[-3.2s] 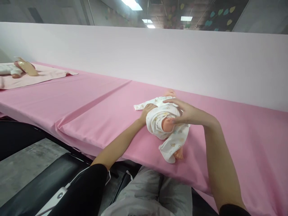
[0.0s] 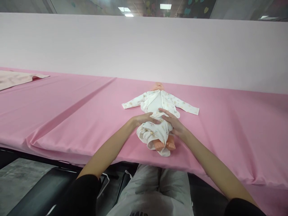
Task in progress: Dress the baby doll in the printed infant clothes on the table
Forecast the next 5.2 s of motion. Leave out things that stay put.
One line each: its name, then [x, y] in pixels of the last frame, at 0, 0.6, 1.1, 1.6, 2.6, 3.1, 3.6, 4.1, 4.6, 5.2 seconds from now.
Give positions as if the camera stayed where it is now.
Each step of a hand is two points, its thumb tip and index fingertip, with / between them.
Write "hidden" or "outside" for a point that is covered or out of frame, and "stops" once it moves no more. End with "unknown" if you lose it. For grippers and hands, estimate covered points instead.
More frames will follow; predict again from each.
white printed baby pants: [155, 132] [155, 131] [156, 130] [157, 130] [159, 129] [160, 128] stops
left hand: [160, 123]/[160, 117] [162, 120]/[162, 118] [158, 123]/[164, 117] [161, 117]/[163, 111] [165, 122]/[166, 118] [160, 112]/[166, 114] [163, 120]/[167, 118] [164, 125]/[168, 118] [164, 121]/[166, 119] [164, 122]/[166, 118]
right hand: [161, 116]/[159, 108] [162, 118]/[158, 109] [164, 112]/[160, 108] [167, 111]/[163, 107] [167, 111]/[166, 104] [162, 118]/[161, 109] [165, 117]/[161, 109] [166, 114]/[164, 108] [164, 116]/[163, 112] [165, 115]/[163, 112]

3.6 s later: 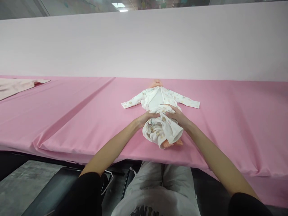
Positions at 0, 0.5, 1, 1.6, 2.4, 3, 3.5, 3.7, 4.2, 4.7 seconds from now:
left hand: [162, 116]/[167, 114] [164, 122]/[167, 114] [163, 118]/[166, 115] [163, 119]/[166, 115] [161, 116]/[161, 118] [164, 119]/[167, 116] unknown
right hand: [164, 113]/[160, 106] [165, 110]/[162, 105] [163, 112]/[162, 108] [164, 112]/[162, 109] [162, 118]/[159, 109] [167, 112]/[161, 106] [175, 113]/[174, 115] [177, 118]/[176, 120] [176, 124]/[173, 124] [179, 100]/[180, 100]

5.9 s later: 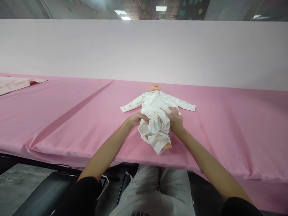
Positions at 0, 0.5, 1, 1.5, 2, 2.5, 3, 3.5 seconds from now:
white printed baby pants: [155, 128] [156, 139] [155, 130] [159, 128] [165, 127] [166, 128] [162, 130] [163, 131]
left hand: [146, 119]/[148, 119] [148, 144]/[156, 139] [150, 120]/[154, 116] [153, 111]/[147, 113] [161, 122]/[163, 115] [166, 126]/[164, 115] [163, 119]/[158, 113] [168, 126]/[162, 117]
right hand: [165, 116]/[162, 110] [160, 118]/[158, 111] [165, 119]/[163, 116] [167, 117]/[166, 115] [167, 116]/[171, 111] [166, 114]/[170, 110] [165, 117]/[165, 109] [174, 115]/[172, 107]

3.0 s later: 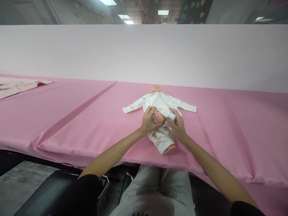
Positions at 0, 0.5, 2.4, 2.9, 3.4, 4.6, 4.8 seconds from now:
left hand: [164, 120]/[159, 114] [169, 127]/[162, 118] [148, 109]/[150, 106] [155, 113]/[158, 114] [165, 122]/[165, 122] [152, 112]/[148, 116] [151, 108]/[148, 113]
right hand: [166, 118]/[166, 110] [174, 116]/[173, 108] [172, 111]/[171, 107] [180, 110]/[182, 105] [170, 124]/[165, 120] [175, 113]/[176, 116] [173, 113]/[175, 114]

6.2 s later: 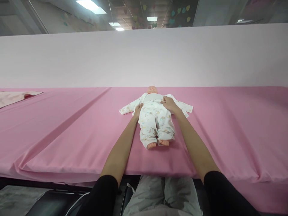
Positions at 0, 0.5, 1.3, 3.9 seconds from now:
left hand: [144, 103]/[144, 107] [143, 99]/[143, 105] [143, 102]/[143, 107] [144, 109]/[143, 110]
right hand: [162, 102]/[165, 102] [165, 99]/[168, 101] [161, 103]/[161, 106] [167, 108]/[167, 110]

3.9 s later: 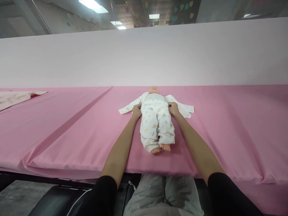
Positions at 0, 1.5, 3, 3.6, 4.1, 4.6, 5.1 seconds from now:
left hand: [145, 109]/[144, 109] [142, 101]/[143, 102] [144, 94]/[143, 93] [154, 99]/[159, 94] [154, 100]/[155, 102] [151, 101]/[153, 100] [154, 96]/[154, 96]
right hand: [168, 108]/[168, 109] [167, 101]/[166, 102] [179, 105]/[182, 104] [163, 98]/[161, 94] [161, 94]/[158, 94] [155, 96]/[156, 96] [159, 94]/[157, 95]

